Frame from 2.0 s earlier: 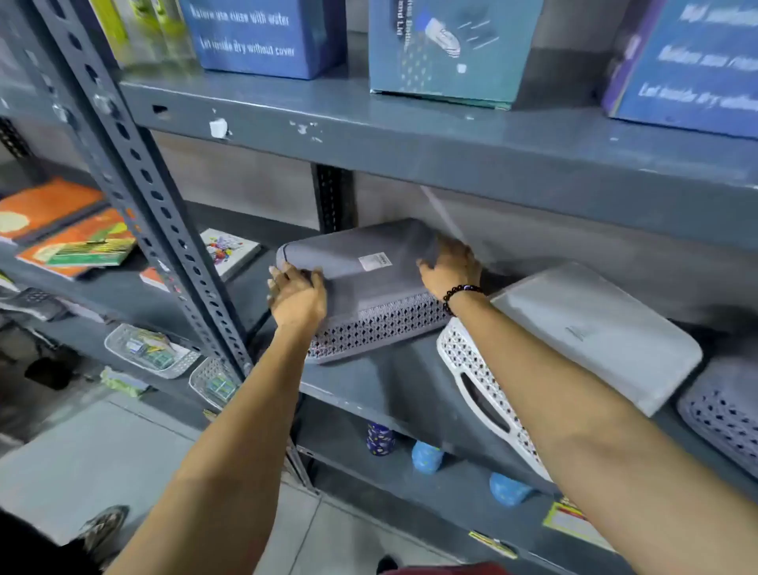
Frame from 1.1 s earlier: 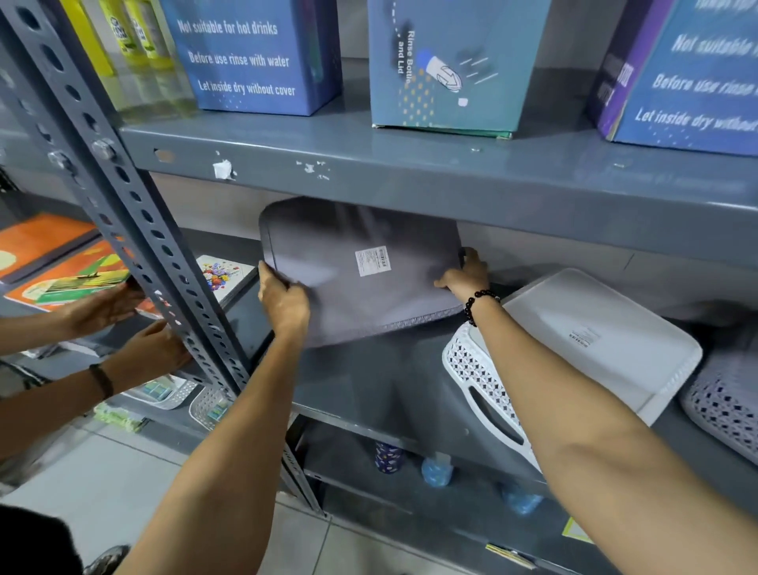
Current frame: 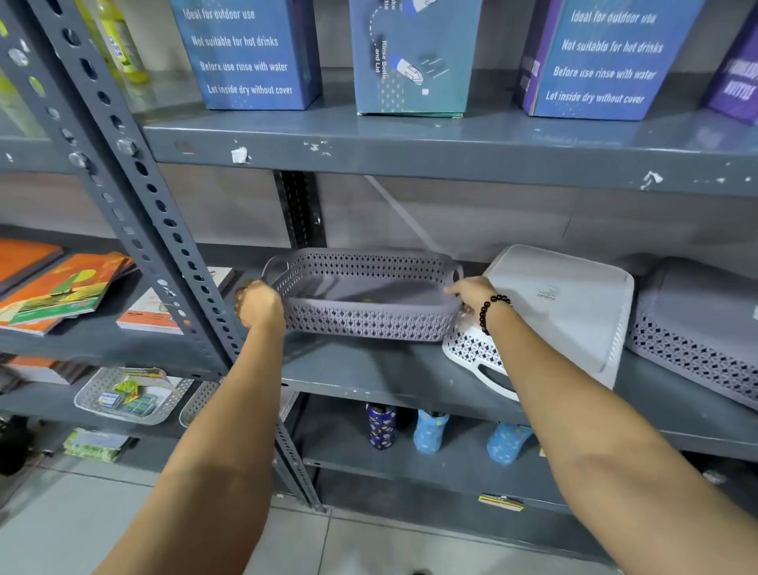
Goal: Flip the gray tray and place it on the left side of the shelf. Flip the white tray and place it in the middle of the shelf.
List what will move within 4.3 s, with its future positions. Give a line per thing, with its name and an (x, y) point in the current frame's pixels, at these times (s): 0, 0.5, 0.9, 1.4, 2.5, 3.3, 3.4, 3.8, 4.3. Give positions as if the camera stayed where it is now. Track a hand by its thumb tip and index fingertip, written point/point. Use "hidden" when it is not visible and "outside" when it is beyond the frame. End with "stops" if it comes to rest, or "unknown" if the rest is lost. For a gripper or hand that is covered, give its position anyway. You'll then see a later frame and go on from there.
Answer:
gray perforated plastic tray: (365, 296) (355, 309) (355, 312) (355, 313) (343, 310) stops
white perforated plastic tray: (547, 318) (547, 318) (547, 318) (547, 318) (538, 331) (537, 329) (538, 328) (544, 327) (547, 321)
left hand: (260, 296)/(259, 300) (263, 317)/(251, 316) (266, 323)/(250, 317) (273, 332)/(249, 315) (503, 274)/(474, 279) (505, 278)/(482, 280) (505, 286)/(476, 280) (505, 329)/(457, 348) (510, 317)/(467, 334)
right hand: (445, 291)/(447, 292) (445, 294)/(448, 299) (443, 298)/(445, 301) (446, 298)/(444, 303) (620, 282)/(631, 283) (606, 289)/(612, 295) (598, 285)/(606, 275) (585, 281)/(572, 276) (576, 258)/(571, 253)

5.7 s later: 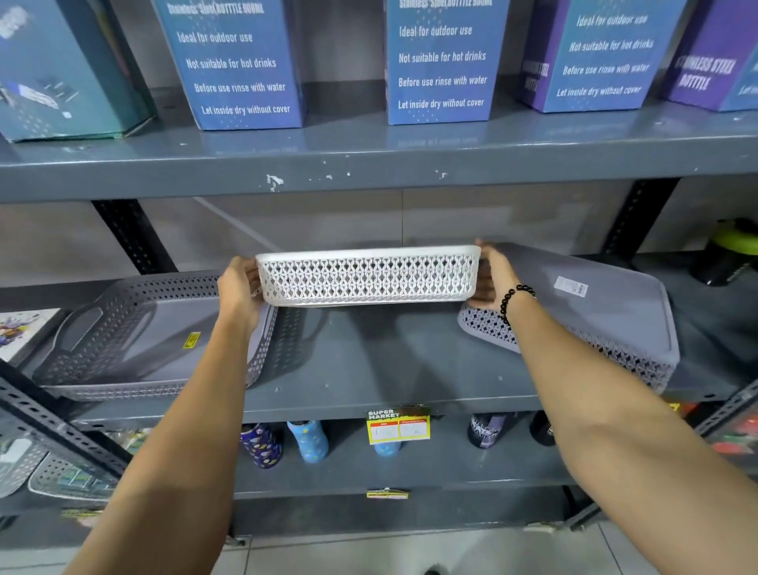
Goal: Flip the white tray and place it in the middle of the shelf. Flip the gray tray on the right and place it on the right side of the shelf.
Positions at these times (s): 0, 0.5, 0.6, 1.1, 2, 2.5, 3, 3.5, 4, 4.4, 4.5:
white perforated plastic tray: (368, 275) (380, 311) (381, 313) (376, 321) stops
gray perforated plastic tray: (580, 311) (580, 311) (580, 311) (580, 311) (580, 311) (583, 305) (580, 307) (591, 236) (588, 297) (580, 310) (582, 311)
left hand: (251, 264)/(262, 269) (270, 317)/(278, 323) (275, 332)/(287, 338) (277, 343)/(271, 335) (342, 310)/(335, 296) (509, 275)/(497, 265) (519, 259)/(487, 272) (473, 218)/(485, 234) (493, 283)/(496, 296) (488, 296)/(483, 300) (488, 297)/(483, 300)
right hand: (470, 245)/(465, 276) (464, 299)/(466, 303) (468, 294)/(459, 302) (470, 306)/(469, 306) (501, 284)/(498, 302) (635, 292)/(635, 295) (662, 302)/(657, 305) (693, 268)/(696, 231) (697, 280)/(699, 293) unknown

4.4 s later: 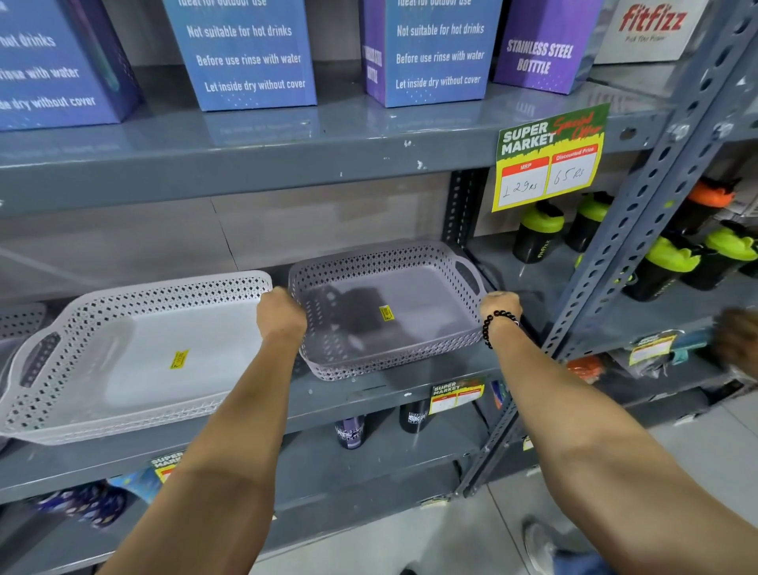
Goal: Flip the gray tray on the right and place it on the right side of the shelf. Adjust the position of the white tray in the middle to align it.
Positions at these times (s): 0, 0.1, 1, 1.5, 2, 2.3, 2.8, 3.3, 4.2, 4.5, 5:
white perforated plastic tray: (148, 353) (148, 353) (148, 353) (148, 353) (157, 354) (162, 353) (167, 352) (180, 350) stops
left hand: (287, 307)/(288, 310) (287, 308)/(288, 311) (214, 306)/(208, 306) (18, 346)/outside (11, 351)/(22, 357) (22, 355)/(22, 354) (23, 352)/(35, 356) (37, 349)/(52, 359) (37, 362)/(40, 330) (33, 366)/(46, 334) (30, 375)/(48, 340)

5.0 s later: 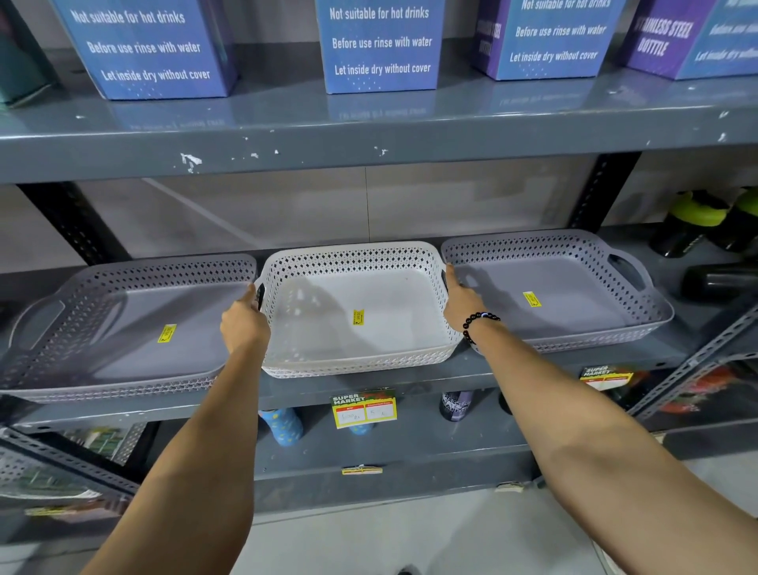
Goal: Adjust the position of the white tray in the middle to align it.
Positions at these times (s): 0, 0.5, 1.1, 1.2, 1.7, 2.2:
left hand: (243, 312)/(249, 285) (242, 318)/(249, 288) (243, 318)/(249, 291) (243, 318)/(248, 290) (242, 319)/(247, 290) (263, 306)/(252, 288)

